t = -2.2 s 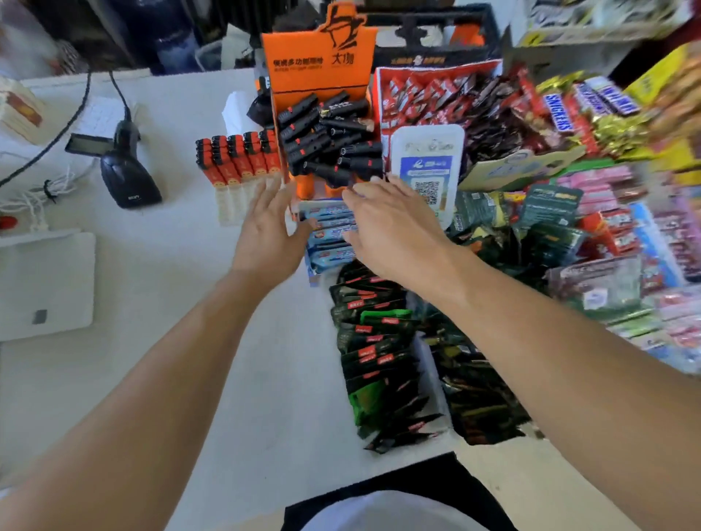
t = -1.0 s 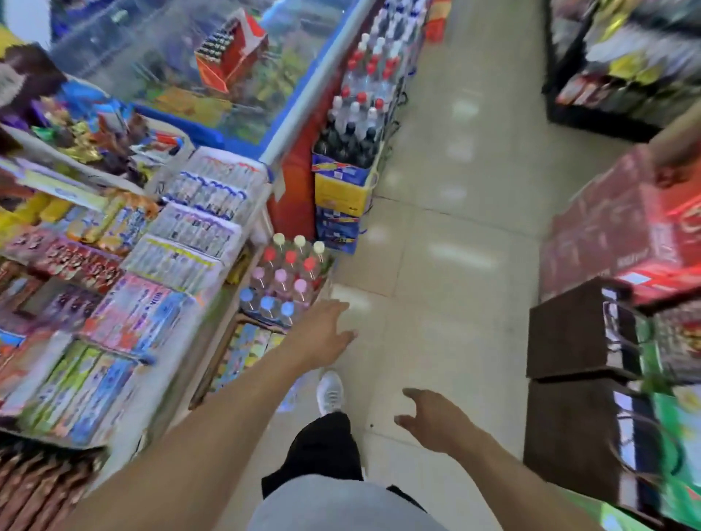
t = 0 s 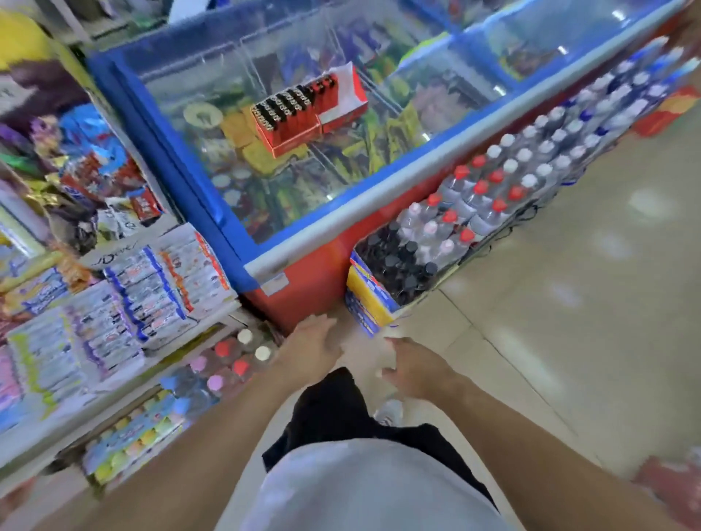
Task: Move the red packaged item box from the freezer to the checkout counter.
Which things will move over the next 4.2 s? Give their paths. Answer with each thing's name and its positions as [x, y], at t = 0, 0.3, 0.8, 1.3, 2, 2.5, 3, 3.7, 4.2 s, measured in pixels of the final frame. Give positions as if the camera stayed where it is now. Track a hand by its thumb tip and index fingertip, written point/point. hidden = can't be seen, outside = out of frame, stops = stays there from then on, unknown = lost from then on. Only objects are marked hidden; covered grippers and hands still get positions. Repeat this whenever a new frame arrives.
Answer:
full red box of gold-topped lighters: [286, 120] [286, 120] [286, 120] [287, 123] [293, 162] [320, 201] [275, 342] outside outside
left hand: [338, 344]/[329, 318] [348, 289]/[333, 268] [286, 167]/[251, 145] [285, 151]/[261, 134] [286, 191]/[269, 165] [320, 232]/[286, 198] [289, 380]/[235, 347] outside outside
right hand: [381, 369]/[388, 335] [377, 317]/[377, 288] [319, 159]/[318, 145] [318, 155]/[317, 145] [316, 181]/[312, 153] [343, 231]/[338, 192] [318, 359]/[290, 311] outside outside

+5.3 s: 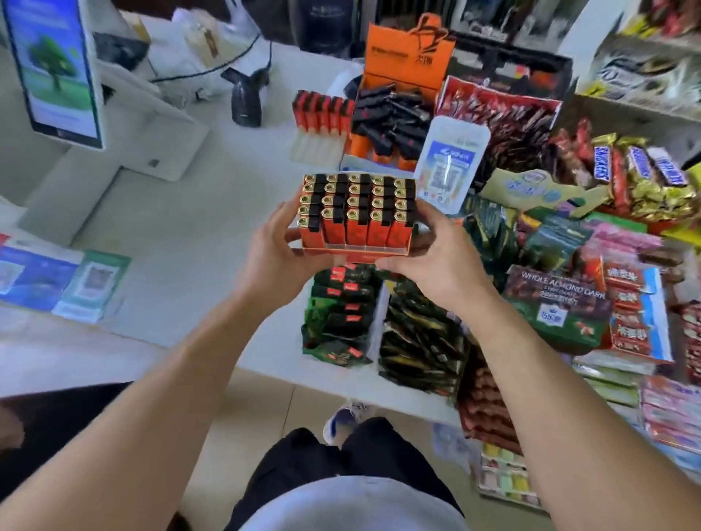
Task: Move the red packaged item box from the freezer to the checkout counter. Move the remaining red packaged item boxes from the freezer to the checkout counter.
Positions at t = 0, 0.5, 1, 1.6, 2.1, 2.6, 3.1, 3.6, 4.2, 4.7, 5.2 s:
full red box of gold-topped lighters: [357, 216] [465, 70] [490, 19] [471, 45] [462, 53] [462, 49] [467, 48] [460, 50] [460, 50] hidden hidden
left hand: [348, 259]/[324, 192] [435, 71]/outside [462, 26]/outside [443, 43]/[443, 2] [431, 35]/[441, 1] [436, 32]/outside [441, 38]/outside [480, 80]/[472, 49] [667, 379]/[679, 338] outside outside
right hand: [375, 262]/[394, 202] [458, 87]/[500, 44] [481, 42]/[509, 9] [472, 63]/[496, 26] [473, 70]/[507, 20] [470, 74]/[492, 39] [480, 58]/outside [499, 117]/[518, 89] [651, 453]/[691, 449] outside outside

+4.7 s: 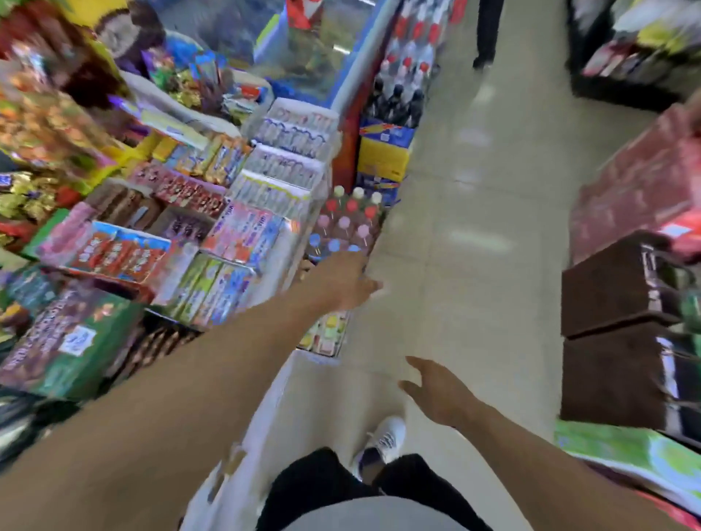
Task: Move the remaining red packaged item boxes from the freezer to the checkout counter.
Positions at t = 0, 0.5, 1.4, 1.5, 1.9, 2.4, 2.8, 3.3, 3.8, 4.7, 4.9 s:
red and white box with six lighters: [303, 12] [303, 12] [303, 12] [303, 12] [303, 12] [303, 12] [301, 7] [328, 30] [374, 106] [288, 319] [207, 360]
left hand: [381, 286]/[368, 274] [434, 300]/[416, 290] [442, 120]/[420, 121] [440, 117]/[417, 119] [385, 64]/[370, 62] [320, 28]/[289, 20] [307, 20]/[282, 16] [342, 42]/[311, 37] [396, 111]/[370, 121] [324, 318]/[280, 363] [253, 361]/[199, 422]
right hand: [402, 379]/[411, 353] [462, 295]/[465, 280] [472, 137]/[464, 131] [464, 119]/[453, 117] [398, 70]/[387, 69] [328, 12]/[323, 7] [317, 12]/[315, 7] [345, 37]/[336, 28] [395, 106]/[369, 98] [319, 307]/[276, 291] [248, 346]/[205, 327]

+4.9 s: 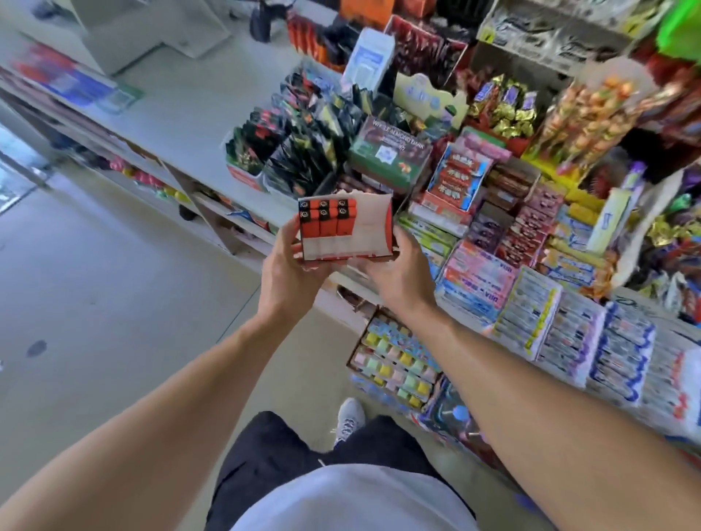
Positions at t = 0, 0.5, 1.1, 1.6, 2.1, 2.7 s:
red and white box with six lighters: [346, 228] [310, 107] [407, 3] outside outside outside
left hand: [339, 262]/[304, 220] [302, 138]/[278, 90] [391, 30]/outside [428, 13]/outside [419, 40]/outside [423, 44]/outside
right hand: [350, 259]/[374, 230] [308, 136]/[342, 119] [394, 38]/[442, 9] [449, 15]/[456, 22] [458, 23]/[459, 18] [460, 24]/[456, 28]

